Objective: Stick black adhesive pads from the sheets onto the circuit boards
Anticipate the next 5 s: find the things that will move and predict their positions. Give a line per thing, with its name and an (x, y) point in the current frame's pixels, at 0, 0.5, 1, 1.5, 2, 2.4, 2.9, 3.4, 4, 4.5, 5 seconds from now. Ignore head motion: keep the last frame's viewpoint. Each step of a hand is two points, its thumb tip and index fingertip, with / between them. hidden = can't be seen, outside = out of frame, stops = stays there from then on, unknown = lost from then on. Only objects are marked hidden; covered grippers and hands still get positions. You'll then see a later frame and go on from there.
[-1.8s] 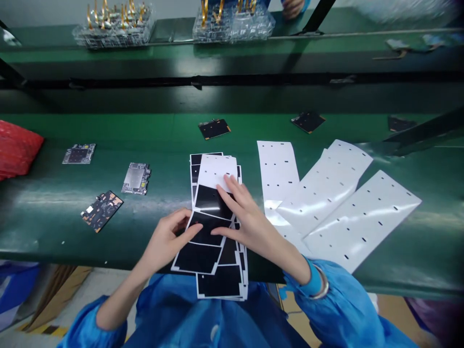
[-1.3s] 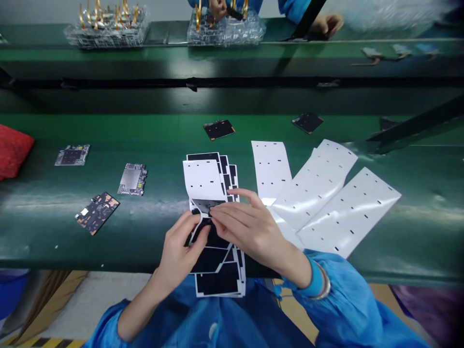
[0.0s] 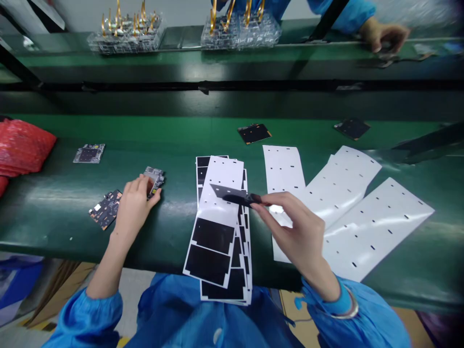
white backing sheet with black pads: (216, 217) (216, 217) (216, 217) (216, 217) (216, 217) (216, 217) (223, 195) (215, 196) (214, 196) (220, 196) (220, 200)
black adhesive pad: (236, 196) (242, 197) (206, 225) (224, 226) (225, 223) (223, 154) (264, 133) stops
black adhesive pad: (213, 235) (213, 235) (213, 235) (213, 235) (213, 235) (213, 235) (222, 207) (218, 213) (216, 214) (233, 204) (199, 231)
black adhesive pad: (207, 265) (207, 265) (207, 265) (207, 265) (207, 265) (207, 265) (213, 234) (221, 243) (220, 248) (219, 246) (215, 253)
small circuit board: (152, 180) (155, 185) (196, 203) (208, 209) (220, 203) (222, 151) (264, 133) stops
left hand: (158, 187)/(151, 180) (156, 197)/(147, 177) (207, 240)/(179, 184) (210, 252)/(186, 188) (209, 247)/(201, 202) (216, 177)/(222, 157) (206, 225)/(205, 226) (217, 230)/(221, 235) (216, 234)/(213, 235) (206, 233)/(202, 222) (189, 241)/(188, 220)
right hand: (256, 205)/(258, 207) (260, 205)/(266, 208) (236, 223)/(248, 231) (250, 228)/(264, 232) (250, 229)/(264, 235) (227, 228)/(234, 203) (222, 221)/(229, 179) (223, 225)/(219, 226) (219, 232)/(215, 228) (243, 219)/(237, 221) (223, 221)/(229, 227)

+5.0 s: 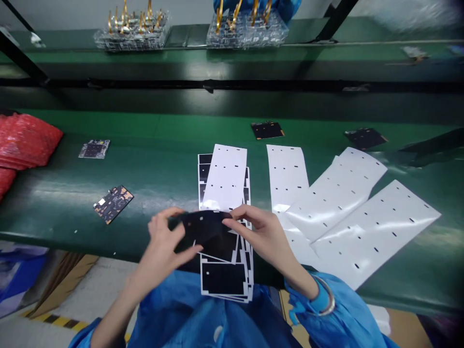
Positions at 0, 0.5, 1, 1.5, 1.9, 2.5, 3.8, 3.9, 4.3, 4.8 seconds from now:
white backing sheet with black pads: (223, 198) (223, 198) (223, 198) (223, 198) (223, 198) (223, 198) (229, 186) (231, 186) (236, 191) (232, 166)
black adhesive pad: (202, 227) (229, 216) (216, 236) (228, 234) (229, 235) (231, 154) (249, 127) stops
black adhesive pad: (220, 247) (220, 247) (220, 247) (220, 247) (220, 247) (220, 247) (230, 216) (231, 216) (244, 222) (214, 204)
small circuit board: (113, 203) (153, 207) (213, 208) (221, 208) (225, 208) (229, 151) (249, 127) stops
left hand: (191, 238)/(190, 217) (150, 221)/(137, 194) (213, 256)/(183, 191) (214, 260)/(193, 194) (214, 258)/(194, 196) (223, 177)/(230, 158) (223, 231)/(225, 239) (225, 232)/(227, 240) (214, 234)/(212, 248) (216, 238)/(220, 212)
right hand: (226, 218)/(232, 224) (247, 213)/(255, 216) (245, 231)/(256, 234) (252, 234)/(272, 241) (257, 235)/(277, 242) (229, 234)/(239, 205) (234, 233)/(228, 234) (236, 233)/(229, 236) (255, 217)/(251, 223) (230, 233)/(221, 223)

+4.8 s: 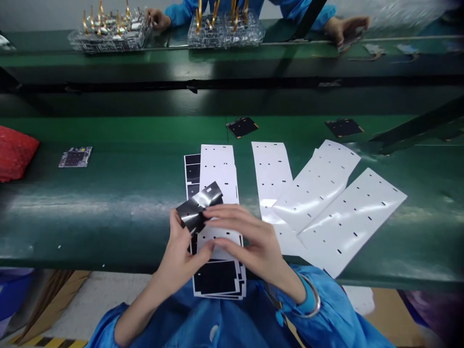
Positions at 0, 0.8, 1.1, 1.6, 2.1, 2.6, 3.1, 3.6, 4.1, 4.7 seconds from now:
black adhesive pad: (199, 206) (224, 193) (222, 196) (246, 219) (219, 231) (227, 234) (220, 227) (219, 214) (299, 226) (227, 226)
small circuit board: (75, 157) (118, 179) (120, 182) (181, 220) hidden hidden (210, 213) (219, 208) (185, 201) (218, 202)
left hand: (206, 239)/(209, 213) (121, 189)/(113, 184) (129, 189)/(127, 174) (204, 239)/(194, 209) (227, 285)/(172, 187) (228, 280)/(177, 192) (222, 262)/(217, 249) (217, 241)/(197, 180) (192, 219)/(176, 180) (234, 277)/(195, 183)
right hand: (217, 234)/(207, 224) (248, 203)/(251, 205) (244, 207)/(247, 207) (260, 219)/(273, 222) (248, 238)/(260, 241) (255, 238)/(270, 245) (252, 233)/(270, 243) (241, 216)/(250, 219) (307, 221)/(329, 242) (252, 230)/(268, 234)

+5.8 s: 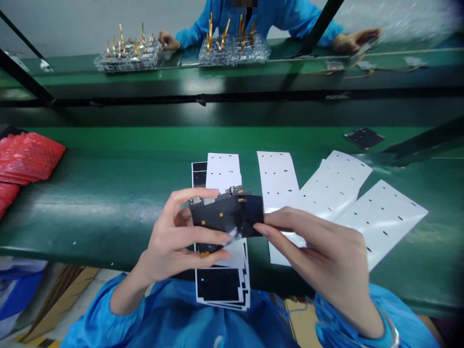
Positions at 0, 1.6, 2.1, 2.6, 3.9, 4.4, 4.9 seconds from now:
black adhesive pad: (228, 219) (240, 135) stops
small circuit board: (221, 213) (240, 135) stops
red bubble wrap packet: (7, 197) outside (93, 194) (186, 202) (101, 147) hidden hidden
left hand: (226, 255)/(226, 245) (5, 178)/outside (88, 199)/(78, 197) (194, 224)/(191, 203) (44, 131)/(5, 124) unknown

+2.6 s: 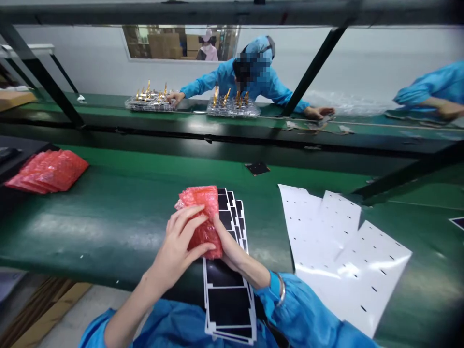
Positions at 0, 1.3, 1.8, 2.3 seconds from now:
red bubble wrap packet: (202, 218) (129, 167) hidden hidden
left hand: (208, 239)/(208, 219) (108, 152)/(90, 145) unknown
right hand: (210, 213)/(191, 210) (197, 214)/(199, 199) (188, 230)/(184, 204) (190, 239)/(181, 221)

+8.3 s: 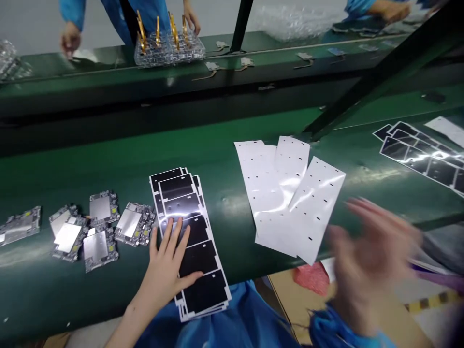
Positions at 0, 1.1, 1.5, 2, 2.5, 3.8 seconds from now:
full sheet of black pads: (190, 237) (186, 254) (178, 255) (178, 253) (173, 249) (173, 249)
black adhesive pad: (178, 187) (174, 203) (168, 210) (170, 196) (178, 213) (159, 238)
circuit board with silver shield: (135, 223) (135, 223) (135, 223) (135, 223) (141, 221) (158, 213)
left hand: (199, 263)/(190, 226) (168, 217)/(166, 215) (176, 225)/(176, 237) (172, 215)/(169, 207) (158, 238)/(146, 219) (153, 268)/(107, 221)
right hand: (314, 232)/(343, 203) (177, 217)/(168, 205) (180, 223)/(174, 222) (185, 211)/(175, 214) (194, 209)/(199, 212) (175, 228)/(185, 235)

